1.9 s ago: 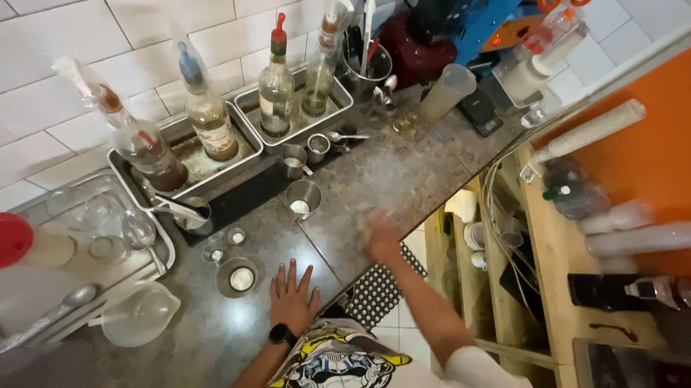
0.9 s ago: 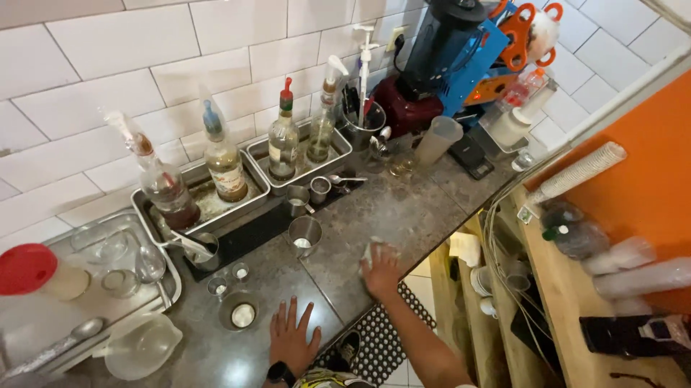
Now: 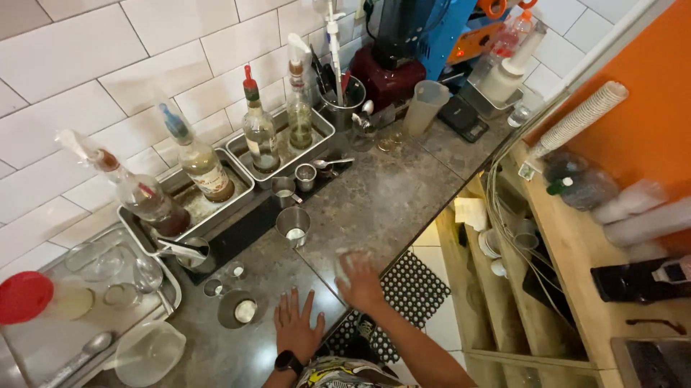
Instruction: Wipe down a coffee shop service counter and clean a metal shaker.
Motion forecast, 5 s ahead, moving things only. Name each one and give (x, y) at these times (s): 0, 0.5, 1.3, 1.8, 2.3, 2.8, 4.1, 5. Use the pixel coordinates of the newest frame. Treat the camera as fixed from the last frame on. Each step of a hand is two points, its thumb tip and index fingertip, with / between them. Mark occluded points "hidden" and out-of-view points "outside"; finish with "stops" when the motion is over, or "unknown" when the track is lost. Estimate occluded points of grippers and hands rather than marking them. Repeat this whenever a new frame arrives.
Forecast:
folded pale green checked cloth: (353, 265) (361, 258) (373, 238) (370, 239) (373, 245) (346, 281) (360, 232) (353, 245)
left hand: (322, 317)/(310, 292) (322, 317)/(311, 292) (321, 316)/(309, 292) (323, 315)/(311, 291) (322, 318)/(311, 293) (322, 320)/(310, 295) (382, 252)/(369, 227) (370, 255)/(359, 234)
right hand: (338, 278)/(342, 253) (347, 271)/(350, 246) (360, 246)/(362, 228) (355, 250)/(358, 228) (357, 256)/(359, 234) (331, 297)/(330, 271) (386, 240)/(390, 222) (397, 226)/(399, 212)

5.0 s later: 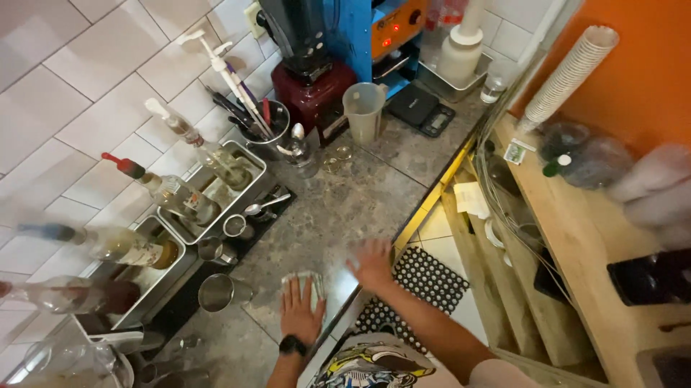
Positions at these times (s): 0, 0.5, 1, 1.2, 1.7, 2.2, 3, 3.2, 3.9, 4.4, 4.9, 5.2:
folded pale green checked cloth: (301, 290) (313, 244) (329, 214) (329, 206) (322, 256) (337, 205) (340, 205) (331, 228) (338, 199) (307, 249) (326, 221) (309, 269)
left hand: (322, 298)/(308, 276) (337, 253)/(323, 234) (349, 223)/(338, 202) (350, 216)/(339, 195) (343, 265)/(331, 242) (355, 218)/(348, 195) (359, 218)/(352, 194) (349, 241)/(342, 216) (355, 214)/(348, 190) (332, 253)/(319, 233) (343, 232)/(335, 210) (333, 275)/(318, 252)
right hand: (348, 259)/(350, 241) (368, 211)/(383, 193) stops

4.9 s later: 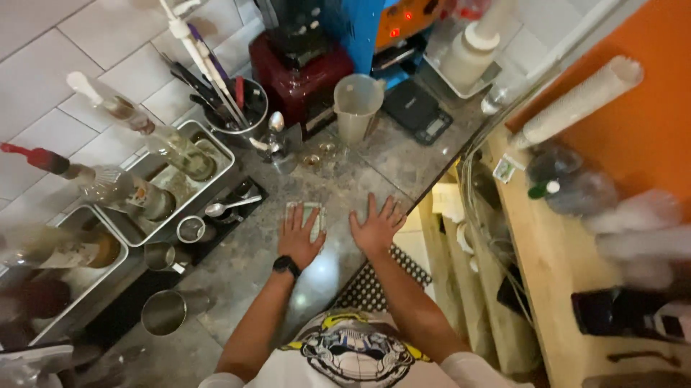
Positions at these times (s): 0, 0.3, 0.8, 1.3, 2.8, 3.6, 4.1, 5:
folded pale green checked cloth: (306, 220) (280, 273) (329, 201) (290, 236) (288, 257) (306, 222) (313, 215) (311, 211)
left hand: (323, 235)/(317, 210) (306, 281)/(293, 255) (344, 219)/(341, 193) (312, 247)/(304, 222) (309, 265)/(298, 239) (324, 237)/(316, 209) (330, 230)/(324, 202) (328, 226)/(323, 200)

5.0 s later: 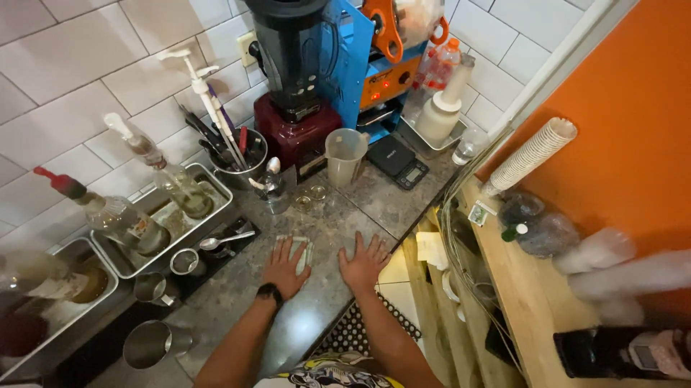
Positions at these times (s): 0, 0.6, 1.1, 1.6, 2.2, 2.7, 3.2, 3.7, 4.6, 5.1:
folded pale green checked cloth: (293, 253) (270, 283) (280, 263) (274, 256) (294, 286) (342, 279) (362, 277) (325, 300) (331, 269) (358, 263)
left hand: (309, 268)/(304, 243) (291, 294)/(282, 269) (297, 273)/(292, 249) (292, 267)/(287, 243) (280, 291)/(277, 273) (286, 308)/(279, 281) (282, 302)/(279, 280) stops
right hand: (341, 251)/(358, 234) (340, 250)/(359, 232) (341, 255)/(357, 235) (335, 248)/(351, 231) (287, 307)/(293, 282) (320, 288)/(332, 263) (342, 285)/(353, 263) (310, 313)/(314, 286) (309, 284)/(323, 258) (335, 275)/(347, 252)

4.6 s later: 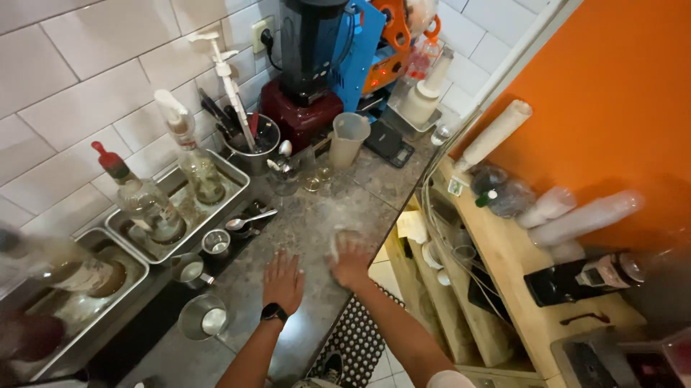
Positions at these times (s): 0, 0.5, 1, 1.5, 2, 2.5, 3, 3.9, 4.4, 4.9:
folded pale green checked cloth: (347, 245) (368, 239) (340, 278) (321, 299) (347, 272) (359, 262) (333, 294) (356, 253) (329, 279) (346, 255)
right hand: (327, 260)/(338, 236) (348, 251)/(357, 230) (327, 295)/(330, 268) (303, 324)/(309, 287) (326, 289)/(338, 260) (341, 276)/(347, 252) (324, 310)/(315, 289) (344, 266)/(345, 243) (320, 297)/(313, 275) (334, 268)/(331, 248)

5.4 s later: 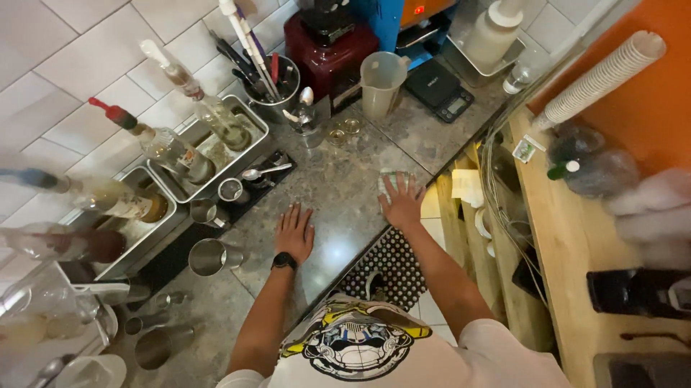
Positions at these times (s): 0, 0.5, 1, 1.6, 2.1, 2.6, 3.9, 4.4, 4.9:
folded pale green checked cloth: (396, 188) (387, 192) (361, 208) (387, 185) (420, 155) (418, 151) (383, 199) (393, 180) (404, 187)
right hand: (380, 198)/(383, 178) (370, 207)/(373, 186) (354, 228)/(347, 207) (372, 201)/(373, 180) (402, 169)/(408, 146) (400, 164)/(403, 143) (376, 214)/(371, 194) (370, 191)/(377, 169) (387, 197)/(390, 174)

